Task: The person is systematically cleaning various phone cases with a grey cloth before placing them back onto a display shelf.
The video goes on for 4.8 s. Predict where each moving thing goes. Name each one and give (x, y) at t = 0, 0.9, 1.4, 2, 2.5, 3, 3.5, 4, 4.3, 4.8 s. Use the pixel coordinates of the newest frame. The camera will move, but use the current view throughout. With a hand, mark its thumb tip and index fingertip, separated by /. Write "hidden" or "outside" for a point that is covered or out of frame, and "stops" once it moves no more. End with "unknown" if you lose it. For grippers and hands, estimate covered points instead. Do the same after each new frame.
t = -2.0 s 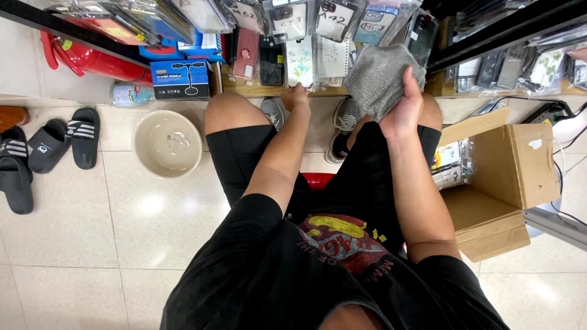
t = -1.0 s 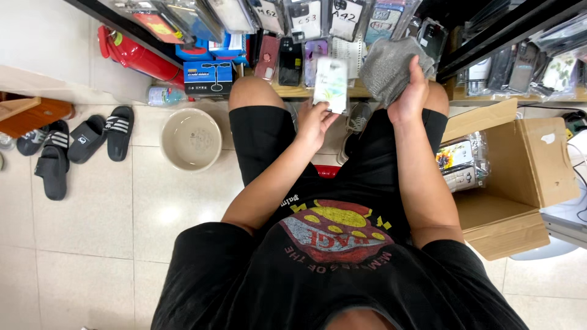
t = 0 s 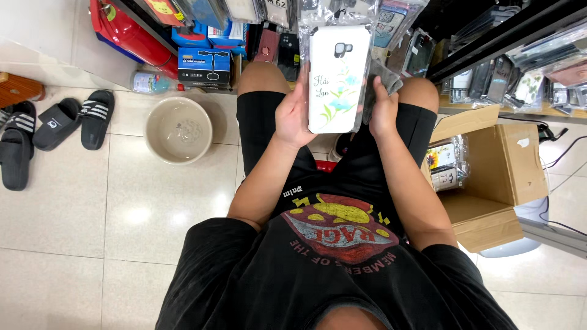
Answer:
grey cleaning cloth: (381, 84) (349, 93) (332, 133) (396, 108) (338, 83) (322, 124) (349, 134) (360, 107) (343, 90) (336, 126)
white floral phone case in plastic sleeve: (338, 78) (339, 104) (340, 90) (331, 91) (328, 103) (325, 86) (307, 81) (335, 118) (327, 115) (312, 97)
left hand: (302, 83)/(319, 54) (305, 104)/(337, 91) (290, 97)/(341, 85) (317, 100)/(320, 67) (290, 107)/(330, 92) (275, 95)/(308, 82) (298, 95)/(291, 57) (324, 119)/(331, 105) (322, 122)/(330, 104) (293, 96)/(307, 73)
right hand: (379, 81)/(389, 85) (322, 129)/(327, 87) (321, 181)/(309, 132) (414, 115)/(424, 96) (321, 144)/(310, 86) (307, 161)/(293, 133) (364, 136)/(359, 131) (358, 133)/(359, 106) (332, 119)/(334, 84) (336, 144)/(332, 119)

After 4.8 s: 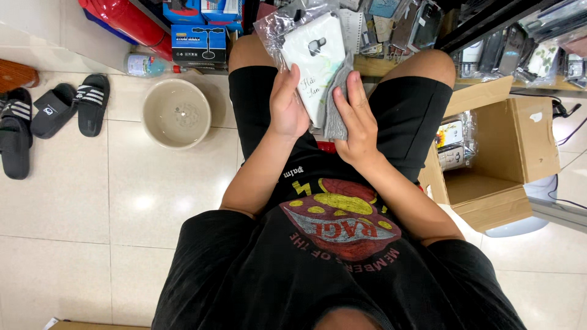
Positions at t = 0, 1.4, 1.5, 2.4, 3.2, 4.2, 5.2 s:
grey cleaning cloth: (340, 99) (335, 60) (332, 74) (356, 118) (353, 80) (360, 100) (394, 83)
white floral phone case in plastic sleeve: (315, 68) (328, 75) (321, 76) (314, 61) (332, 92) (348, 89) (312, 67)
left hand: (295, 66)/(308, 41) (290, 83)/(331, 60) (281, 80)/(325, 61) (312, 74)/(298, 36) (347, 109)/(352, 82) (351, 110)/(355, 82) (293, 61)/(286, 36)
right hand: (340, 119)/(336, 91) (325, 91)/(316, 58) (317, 112)/(308, 77) (379, 115)/(378, 102) (335, 118)/(337, 74) (350, 116)/(349, 91) (424, 68)/(421, 55)

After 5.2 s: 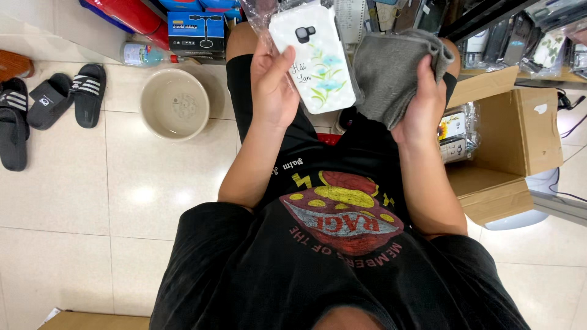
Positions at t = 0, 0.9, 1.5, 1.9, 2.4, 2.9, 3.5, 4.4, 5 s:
grey cleaning cloth: (397, 75) (331, 116) (350, 54) (405, 26) (332, 123) (357, 63) (408, 35) (365, 76) (359, 88)
white floral phone case in plastic sleeve: (313, 58) (324, 66) (335, 95) (345, 97) (329, 68) (340, 105) (348, 102) (333, 88) (305, 65)
left hand: (293, 51)/(285, 24) (295, 62)/(345, 56) (313, 83)/(343, 63) (324, 93)/(337, 49) (307, 73)/(306, 38) (324, 92)/(346, 73) (337, 103)/(343, 57) (315, 84)/(322, 47) (274, 48)/(290, 27)
right hand: (428, 59)/(425, 46) (312, 165)/(308, 130) (322, 91)/(317, 53) (427, 21)/(419, 51) (327, 160)/(320, 137) (331, 99)/(336, 65) (431, 31)/(417, 35) (363, 98)/(365, 67) (362, 118)/(362, 88)

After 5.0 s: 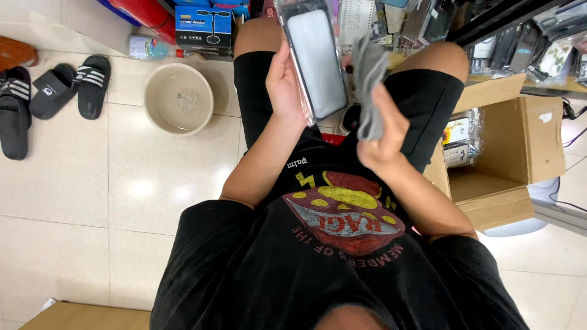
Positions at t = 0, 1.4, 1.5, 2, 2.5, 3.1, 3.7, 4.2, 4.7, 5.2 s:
grey cleaning cloth: (370, 87) (390, 76) (402, 74) (406, 75) (355, 64) (316, 132) (375, 88) (372, 90) (363, 94) (364, 91)
white floral phone case in plastic sleeve: (316, 62) (335, 65) (343, 62) (323, 72) (329, 80) (311, 59) (332, 34) (369, 30) (342, 69) (370, 4)
left hand: (286, 44)/(302, 23) (305, 54)/(311, 32) (315, 48)/(313, 28) (300, 61)/(329, 43) (304, 66)/(342, 52) (286, 69)/(327, 6) (309, 46)/outside (368, 76)/(373, 31) (329, 44)/(359, 34) (331, 14)/(334, 17)
right hand: (371, 117)/(373, 87) (401, 59)/(389, 50) (413, 57)/(403, 46) (444, 68)/(434, 54) (350, 108)/(355, 64) (322, 149)/(297, 134) (395, 76)/(389, 72) (378, 80)/(372, 87) (378, 80)/(378, 92) (377, 79)/(380, 91)

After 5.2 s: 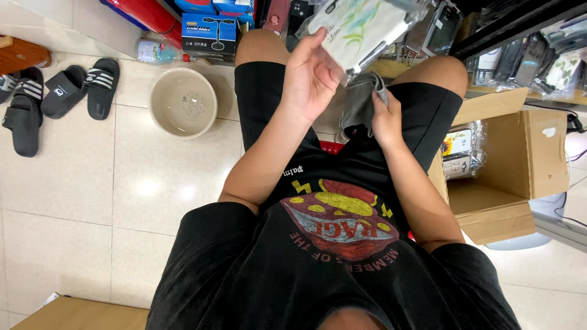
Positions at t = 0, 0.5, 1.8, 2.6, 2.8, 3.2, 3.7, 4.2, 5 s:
grey cleaning cloth: (361, 104) (360, 100) (352, 94) (351, 101) (347, 95) (352, 88) (353, 95) (357, 99) (355, 93)
white floral phone case in plastic sleeve: (362, 24) (309, 19) (212, 33) stops
purple cartoon phone case in plastic sleeve: hidden hidden (328, 7) (324, 27) (323, 27) (323, 26) (336, 30) (306, 54) (308, 62)
left hand: (324, 34)/(328, 36) (266, 15)/(264, 8) (221, 44)/(205, 36) (335, 50)/(313, 33) (329, 54)/(316, 32) (325, 52)/(317, 32) (347, 53)/(339, 39) (306, 94)/(304, 76) (306, 103)/(294, 70)
right hand: (375, 92)/(377, 104) (376, 91)/(375, 100) (369, 85)/(361, 90) (369, 94)/(359, 99) (366, 90)/(356, 92) (370, 85)/(359, 85) (374, 90)/(366, 91) (378, 92)/(370, 89) (374, 83)/(367, 84)

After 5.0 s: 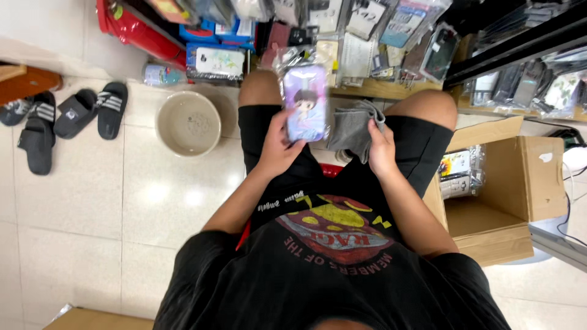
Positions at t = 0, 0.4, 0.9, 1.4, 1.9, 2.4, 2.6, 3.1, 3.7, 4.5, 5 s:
grey cleaning cloth: (352, 127) (361, 134) (386, 140) (333, 121) (322, 159) (322, 183) (376, 152) (327, 127) (328, 163) (320, 160) (365, 160)
purple cartoon phone case in plastic sleeve: (305, 102) (340, 85) (329, 104) (330, 127) (328, 135) (312, 113) (309, 113) (317, 136) (310, 116) (322, 125) (317, 124)
left hand: (304, 140)/(292, 110) (334, 132)/(314, 86) (322, 120)/(319, 88) (323, 134)/(332, 104) (282, 129)/(318, 114) (291, 115)/(296, 85) (293, 114)/(296, 83) (304, 131)/(317, 98) (284, 109)/(291, 84) (297, 124)/(310, 111) (310, 124)/(303, 87)
right hand: (370, 118)/(364, 118) (366, 123)/(360, 128) (401, 137)/(397, 125) (309, 140)/(317, 120) (304, 195)/(289, 155) (314, 208)/(318, 181) (399, 146)/(390, 144) (317, 152)/(314, 118) (338, 177)/(320, 161) (305, 204)/(296, 162) (382, 157)/(378, 161)

